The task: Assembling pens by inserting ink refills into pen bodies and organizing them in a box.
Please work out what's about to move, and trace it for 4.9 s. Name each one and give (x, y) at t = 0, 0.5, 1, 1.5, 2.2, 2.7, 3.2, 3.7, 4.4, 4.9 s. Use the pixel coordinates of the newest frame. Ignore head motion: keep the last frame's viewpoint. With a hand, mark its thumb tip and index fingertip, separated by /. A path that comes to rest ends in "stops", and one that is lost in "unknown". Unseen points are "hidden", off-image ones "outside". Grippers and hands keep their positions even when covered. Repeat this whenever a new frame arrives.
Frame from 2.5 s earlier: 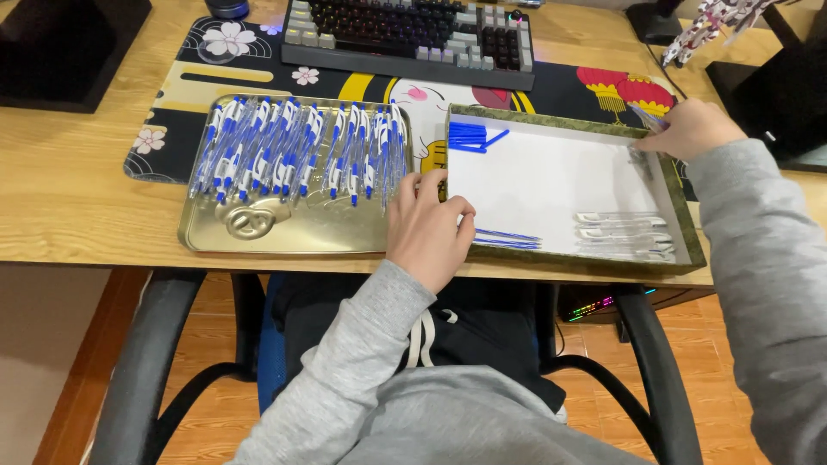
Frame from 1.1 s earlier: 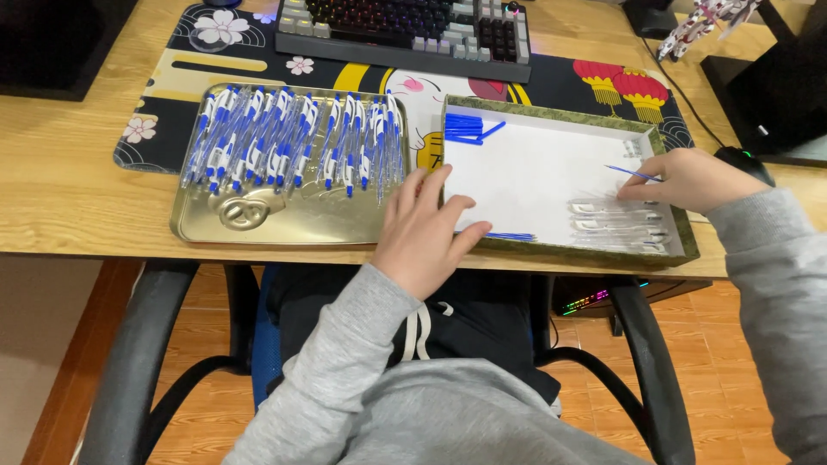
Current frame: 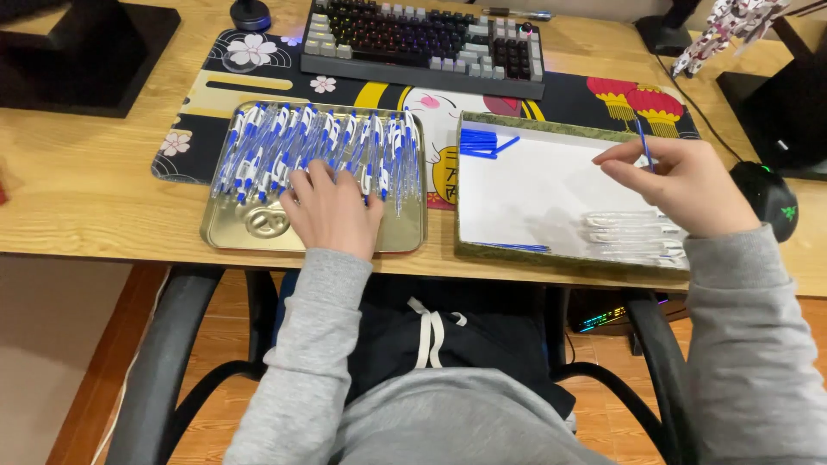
blue ink refill: (645, 145) (614, 186) (629, 179) (542, 194) (540, 218) (537, 223) (565, 197) (582, 187) (608, 98) (509, 92)
clear pen with white clip: (370, 158) (387, 116) (500, 175) (443, 217) (468, 226) (472, 211) (492, 224) (504, 225) (442, 212) (458, 231)
blue pen plunger: hidden hidden hidden hidden hidden hidden hidden (519, 204) (549, 120) (482, 120)
left hand: (370, 195)/(345, 192) (364, 144)/(361, 142) (457, 175)/(450, 155) (437, 167)/(444, 167) (464, 187)/(468, 172) (468, 187)/(457, 173) (505, 212)/(490, 187) (519, 232)/(510, 209) (444, 187)/(451, 173) (469, 203)/(473, 190)
right hand: (607, 166)/(598, 173) (573, 201)/(551, 208) (558, 190)/(550, 186) (515, 207)/(494, 219) (505, 203)/(479, 188) (495, 204)/(475, 196) (537, 183)/(500, 202) (525, 200)/(513, 195) (572, 120)/(563, 115) (502, 121)/(500, 113)

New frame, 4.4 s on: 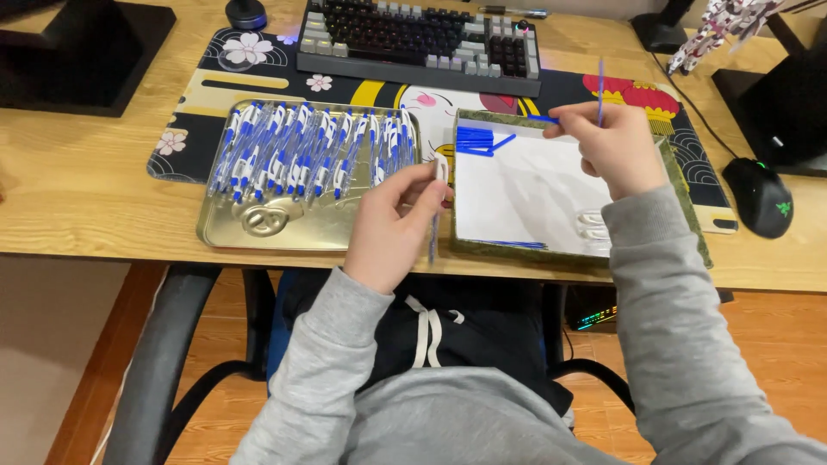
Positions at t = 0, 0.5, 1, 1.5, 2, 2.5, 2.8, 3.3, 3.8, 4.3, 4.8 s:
blue ink refill: (601, 97) (503, 91) (487, 100) (497, 198) (596, 116) (664, 97) (600, 124) (745, 84) (704, 113) (644, 126) (637, 128)
clear pen with white clip: (437, 211) (453, 230) (451, 232) (449, 195) (528, 139) (598, 132) (560, 154) (704, 115) (695, 143) (657, 133) (653, 134)
blue pen plunger: (543, 119) (477, 120) (472, 125) stops
blue ink refill: hidden hidden hidden hidden (502, 169) (497, 161) (501, 173) (495, 228) (518, 240) stops
left hand: (438, 186)/(445, 172) (464, 202)/(468, 189) (463, 209)/(468, 197) (427, 182)/(415, 168) (471, 205)/(471, 205) (464, 203)/(464, 206) (467, 213)/(468, 215) (464, 216)/(456, 215) (543, 256)/(521, 220) (510, 257)/(499, 252) (510, 254)/(500, 251)
right hand: (565, 119)/(556, 114) (497, 120)/(495, 112) (490, 127)/(487, 118) (476, 218)/(461, 205) (528, 137)/(520, 128) (593, 101)/(581, 102) (534, 139)/(525, 143) (670, 98)/(672, 115) (672, 135)/(675, 149) (659, 150)/(674, 168) (651, 154)/(670, 165)

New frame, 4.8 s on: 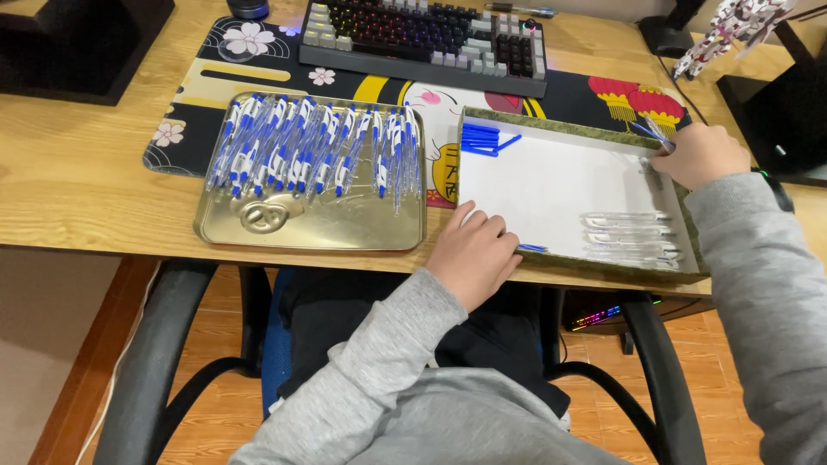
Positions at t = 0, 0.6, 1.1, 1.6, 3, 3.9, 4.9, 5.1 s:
blue ink refill: (646, 132) (678, 142) (662, 138) (673, 131) (649, 138) (615, 177) (635, 173) (639, 165)
clear pen with white clip: (662, 138) (686, 150) (645, 160) (654, 147) (634, 167) (619, 198) (628, 209) (628, 209)
left hand: (516, 256)/(506, 253) (512, 255)/(508, 250) (511, 254)/(512, 237) (508, 254)/(510, 236) (497, 251)/(504, 231) (499, 240)/(502, 206) (352, 193)/(340, 175) (346, 189)/(338, 181)
right hand: (659, 158)/(677, 170) (657, 156)/(692, 174) (637, 171)/(641, 171) (656, 143)/(657, 170) (619, 165)/(631, 187) (603, 194)/(598, 194) (618, 187)/(625, 196) (615, 178)/(623, 189)

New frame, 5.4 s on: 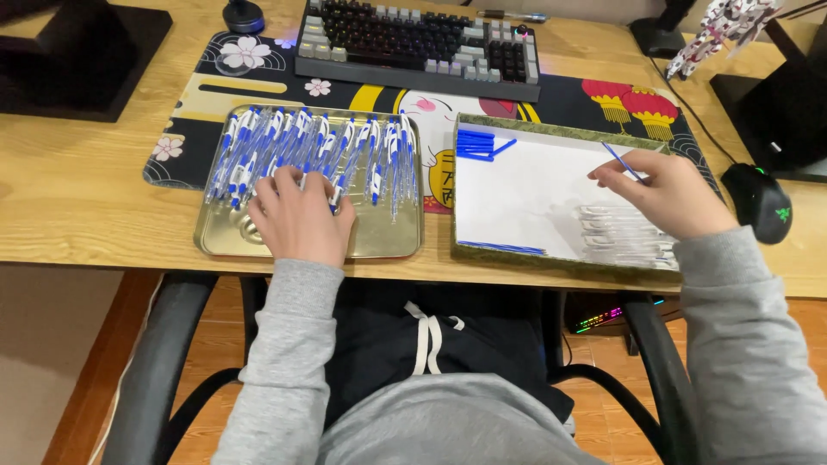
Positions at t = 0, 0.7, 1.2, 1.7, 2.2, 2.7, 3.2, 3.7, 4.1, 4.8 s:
blue ink refill: (623, 163) (606, 186) (604, 189) (584, 209) (541, 236) (561, 204) (581, 199) (647, 188) (605, 121) (485, 101)
clear pen with white clip: (342, 168) (343, 177) (338, 180) (435, 176) (466, 208) (488, 222) (499, 228) (505, 270) (484, 257) (438, 218)
blue pen plunger: hidden hidden hidden hidden hidden hidden (518, 206) (554, 208) (540, 136) (471, 128)
left hand: (342, 200)/(326, 199) (332, 191)/(325, 191) (337, 194)/(327, 196) (400, 163)/(398, 157) (454, 189)/(449, 175) (496, 218)/(480, 192) (512, 239)/(498, 217) (519, 255)/(523, 239) (498, 240)/(499, 221) (444, 197)/(443, 180)
right hand: (598, 174)/(594, 182) (580, 197)/(569, 212) (582, 199)/(568, 210) (546, 190)/(523, 189) (496, 217)/(478, 207) (527, 192)/(498, 208) (515, 210)/(504, 201) (577, 181)/(548, 179) (558, 134)/(544, 133) (486, 132)/(485, 125)

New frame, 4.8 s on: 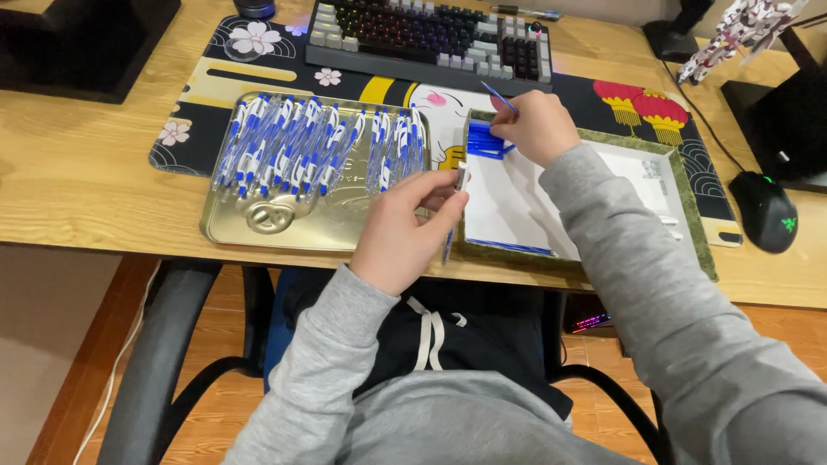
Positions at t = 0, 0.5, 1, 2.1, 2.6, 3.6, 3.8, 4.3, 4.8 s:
blue ink refill: (499, 98) (555, 91) (552, 167) (598, 102) (732, 71) (634, 142) (636, 139) (642, 140) (680, 111)
clear pen with white clip: (454, 216) (454, 214) (456, 175) (562, 131) (694, 91) (643, 152) (645, 147) (653, 147) (684, 119)
blue ink refill: hidden hidden hidden (505, 166) (518, 223) (517, 247) stops
left hand: (459, 194)/(458, 177) (460, 200)/(463, 178) (419, 164)/(409, 147) (479, 206)/(483, 196) (476, 221)/(475, 221) (507, 261)/(495, 259) (508, 261)/(495, 258) (508, 260)/(498, 255) (505, 260)/(507, 244)
right hand: (498, 129)/(497, 123) (538, 110)/(539, 120) (507, 205)/(486, 176) (526, 120)/(518, 134) (658, 83)/(669, 111) (635, 174)/(640, 177) (640, 164)/(647, 169) (649, 164)/(658, 169) (679, 131)/(670, 149)

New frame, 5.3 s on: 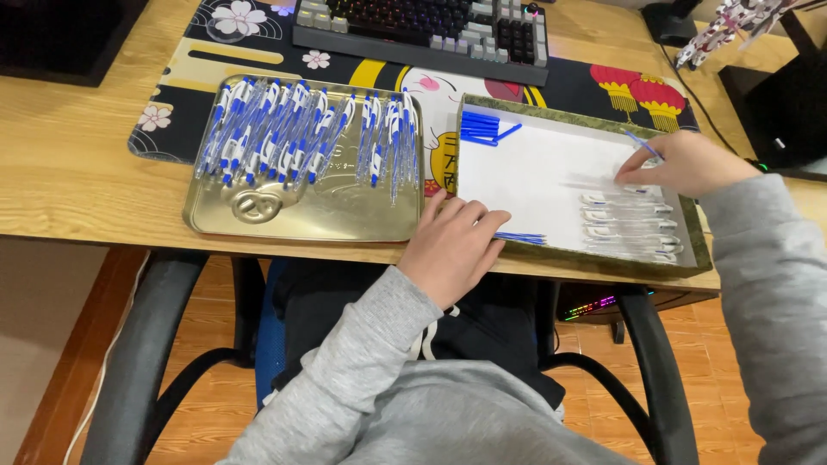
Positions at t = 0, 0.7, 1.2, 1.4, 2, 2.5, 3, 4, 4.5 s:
blue ink refill: (643, 146) (658, 163) (664, 158) (666, 155) (675, 133) (638, 169) (587, 177) (553, 212) (548, 215)
clear pen with white clip: (640, 181) (630, 195) stops
clear pen with white clip: (320, 137) (320, 137) (320, 137) (320, 137) (318, 140) (528, 185) (518, 217) (482, 203) (483, 202)
left hand: (501, 242)/(506, 222) (497, 231)/(504, 196) (364, 174)/(350, 146) (368, 183)/(346, 150) (311, 167)/(309, 143) (499, 210)/(513, 164) (519, 226)/(521, 216) (472, 180)/(470, 170) (473, 180)/(466, 171)
right hand: (619, 179)/(625, 187) (634, 192)/(644, 202) (639, 188)/(651, 200) (641, 183)/(648, 190) (642, 147)/(638, 159) (591, 175)/(563, 144) (539, 197)/(520, 188) (516, 196)/(493, 196) (504, 192)/(488, 186)

